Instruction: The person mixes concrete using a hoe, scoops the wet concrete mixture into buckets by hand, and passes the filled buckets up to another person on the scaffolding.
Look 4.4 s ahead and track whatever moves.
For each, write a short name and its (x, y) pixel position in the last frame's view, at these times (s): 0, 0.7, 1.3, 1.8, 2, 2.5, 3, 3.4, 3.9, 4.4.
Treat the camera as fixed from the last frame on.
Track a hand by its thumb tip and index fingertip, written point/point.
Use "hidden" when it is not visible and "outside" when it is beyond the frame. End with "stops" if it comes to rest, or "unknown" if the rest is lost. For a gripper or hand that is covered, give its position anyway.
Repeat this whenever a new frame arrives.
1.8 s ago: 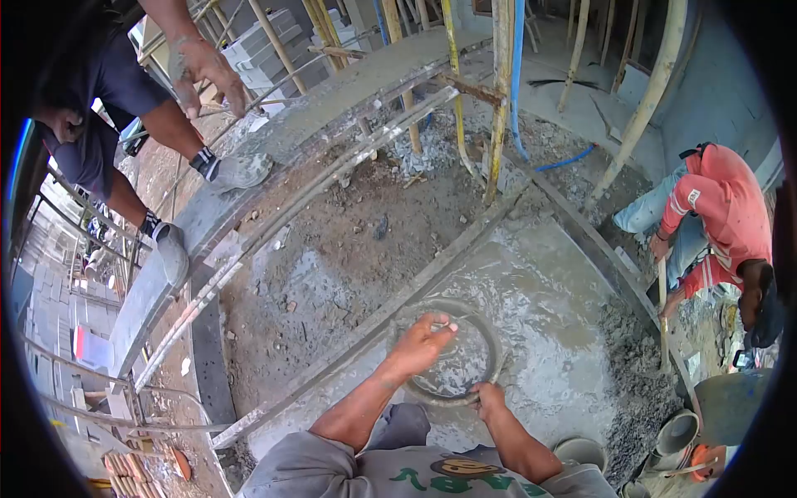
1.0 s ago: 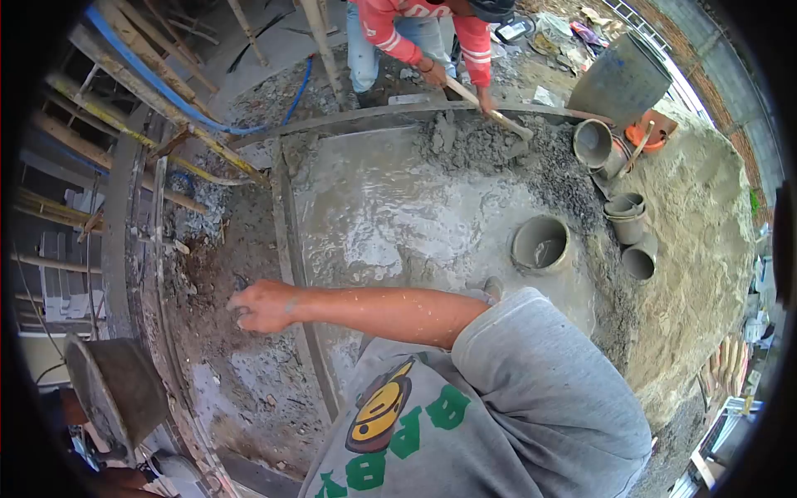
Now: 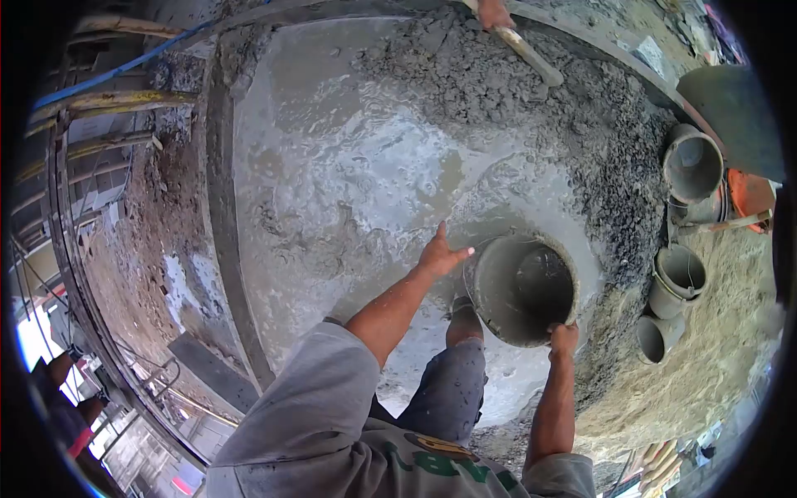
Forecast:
cement-coated bucket: (524, 289) (314, 170) (298, 287) (184, 356) (109, 390) (71, 382) hidden hidden hidden hidden
left hand: (465, 248)/(442, 228) (310, 240)/(316, 256) (272, 310)/(281, 310) (125, 382)/(138, 370) unknown
right hand: (551, 326)/(559, 313) (350, 189)/(327, 157) (347, 288)/(352, 278) (222, 353)/(227, 348) (134, 391)/(135, 385) (68, 402)/(66, 381) (456, 388)/(468, 378) (489, 454)/(489, 453) (645, 312)/(642, 319) (676, 289)/(678, 298)

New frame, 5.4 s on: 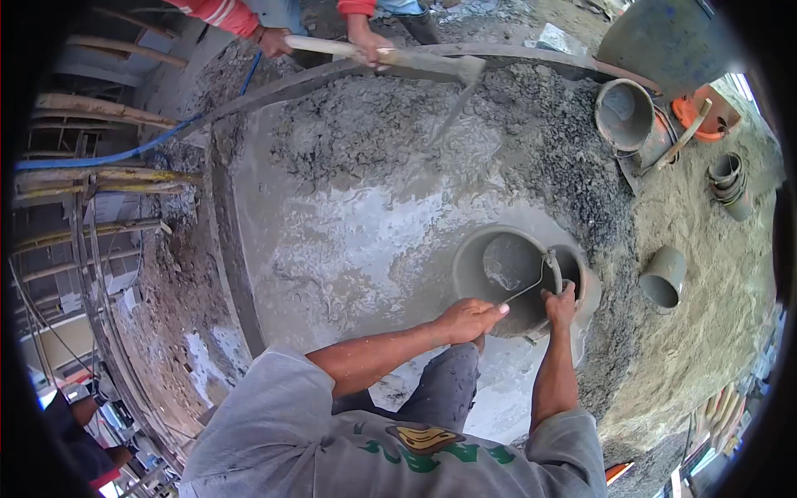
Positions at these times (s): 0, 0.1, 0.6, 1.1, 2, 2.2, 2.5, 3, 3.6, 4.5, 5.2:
cement-coated bucket: (502, 276) (457, 281) (320, 250) (302, 264) (229, 334) (157, 378) (99, 448) (83, 446) hidden hidden hidden
cement-coated orange bucket with yellow handle: (570, 284) (557, 288) (557, 288) (557, 288) (557, 288) (557, 288) (557, 288) (557, 288) (555, 294) (503, 239) (417, 233)
left hand: (504, 307)/(482, 332) (459, 322)/(443, 346) (275, 265)/(286, 281) (289, 321)/(291, 332) (187, 346)/(199, 346) (116, 382)/(125, 376) unknown
right hand: (543, 293)/(557, 286) (501, 303)/(514, 300) (331, 237)/(337, 227) (304, 288)/(292, 262) (234, 369)/(237, 363) (145, 397)/(156, 395) unknown

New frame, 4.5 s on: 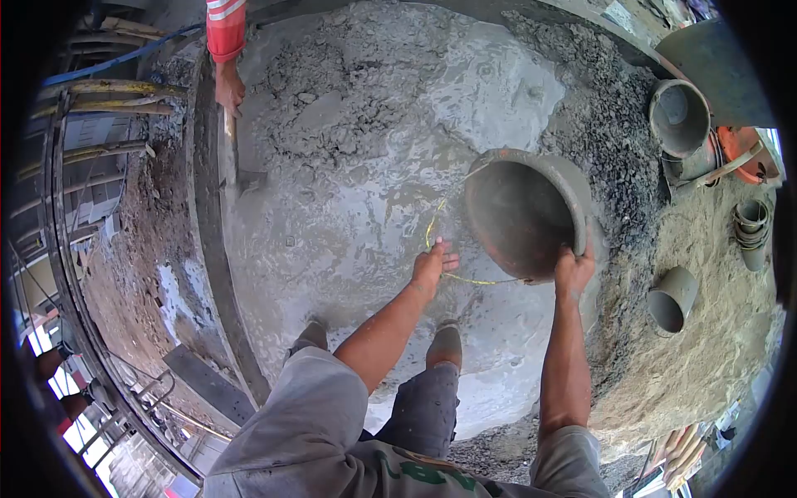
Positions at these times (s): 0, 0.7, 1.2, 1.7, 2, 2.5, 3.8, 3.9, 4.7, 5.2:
cement-coated orange bucket with yellow handle: (529, 214) (425, 184) (345, 258) (214, 311) (80, 369) hidden hidden hidden hidden hidden
cement-coated bucket with green handle grip: (673, 299) (673, 299) (673, 299) (673, 299) (673, 299) (673, 299) (678, 301) (677, 299) (598, 265) (467, 201)
left hand: (442, 239)/(452, 248) (344, 254)/(344, 275) (270, 288)/(271, 302) (126, 353)/(138, 357) unknown
right hand: (566, 245)/(584, 226) (390, 221)/(407, 184) (355, 256)/(360, 246) (156, 352)/(168, 367) unknown

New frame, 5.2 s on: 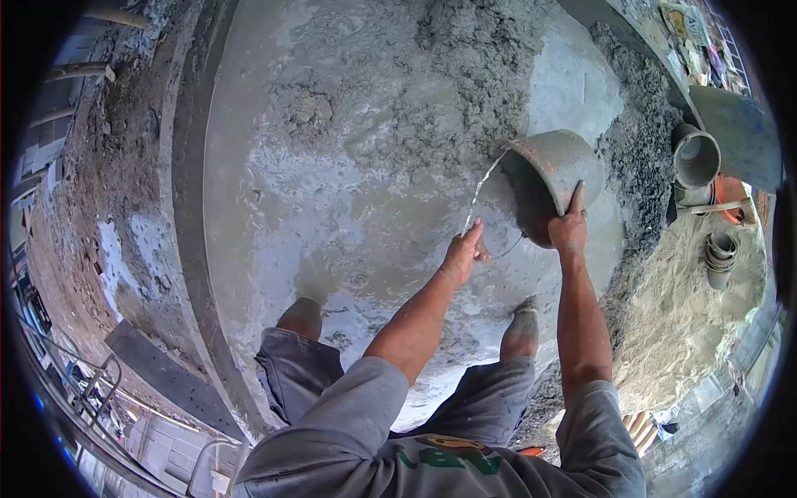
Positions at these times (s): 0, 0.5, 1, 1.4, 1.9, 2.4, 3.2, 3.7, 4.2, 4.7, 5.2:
cement-coated bucket with green handle grip: (552, 184) (403, 239) (296, 291) hidden hidden hidden hidden hidden hidden hidden hidden
left hand: (480, 225)/(475, 249) (346, 284)/(343, 301) (227, 471)/(232, 433) unknown
right hand: (555, 220)/(582, 186) (415, 276)/(433, 248) (372, 347)/(374, 338) unknown

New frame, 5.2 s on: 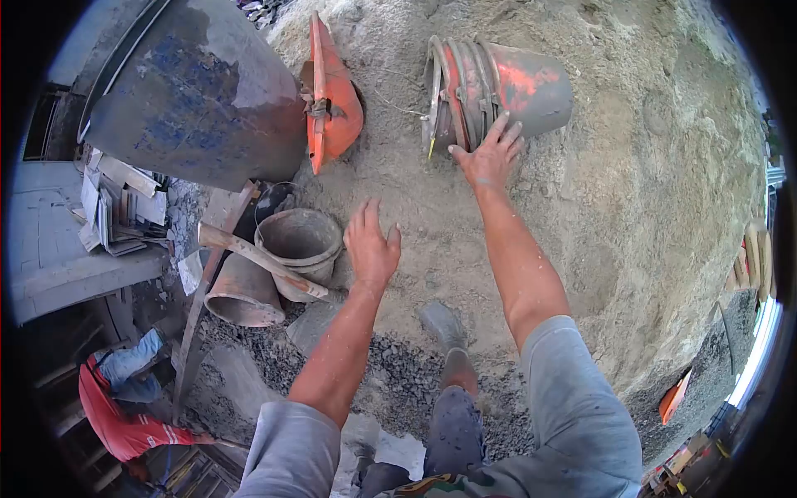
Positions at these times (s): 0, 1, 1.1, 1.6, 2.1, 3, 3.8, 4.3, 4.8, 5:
tall stack of orange-grey buckets: (496, 96) (321, 448) (311, 461) (341, 447) stops
short stack of cement-coated buckets: (300, 249) (300, 249) (300, 249) (300, 249) (291, 258) (379, 487) (329, 480) stops
left hand: (394, 232)/(372, 204) (318, 496)/(315, 487) outside (342, 490)/(340, 490) (381, 433)/(382, 429) outside outside outside outside outside
right hand: (462, 151)/(514, 122) (322, 476)/(300, 461) (312, 494)/(290, 482) (328, 479)/(319, 466) (315, 272)/(307, 248) (366, 497)/(368, 492) (339, 482)/(335, 473) (332, 489)/(333, 483) outside outside

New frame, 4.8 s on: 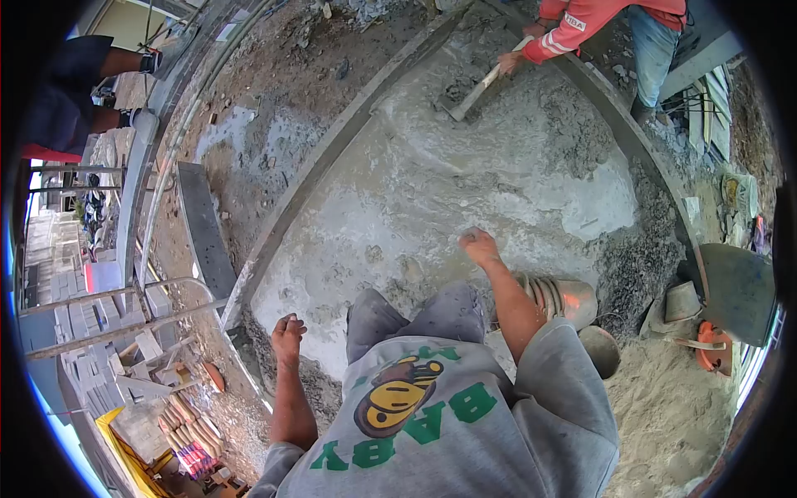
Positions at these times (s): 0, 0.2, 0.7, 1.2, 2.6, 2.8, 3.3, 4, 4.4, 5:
cement-coated bucket with pale rim: hidden hidden hidden hidden (442, 258) (451, 271) (454, 385) (454, 260) (375, 91) outside
left hand: (296, 317)/(299, 315) (313, 297)/(316, 295) (370, 158)/(370, 161) (341, 99)/(339, 102) (447, 271)/(438, 271) (442, 313)/(430, 309) (450, 351)/(439, 347) (451, 268)/(438, 264) (361, 66)/(369, 65) unknown
right hand: (464, 241)/(471, 238) (493, 267)/(500, 265) (525, 340)/(527, 343) (320, 303)/(313, 305) (431, 270)/(427, 277) (428, 281)/(421, 278) (437, 376)/(447, 394) (437, 283)/(436, 281) (397, 150)/(399, 150) (427, 223)/(444, 223)

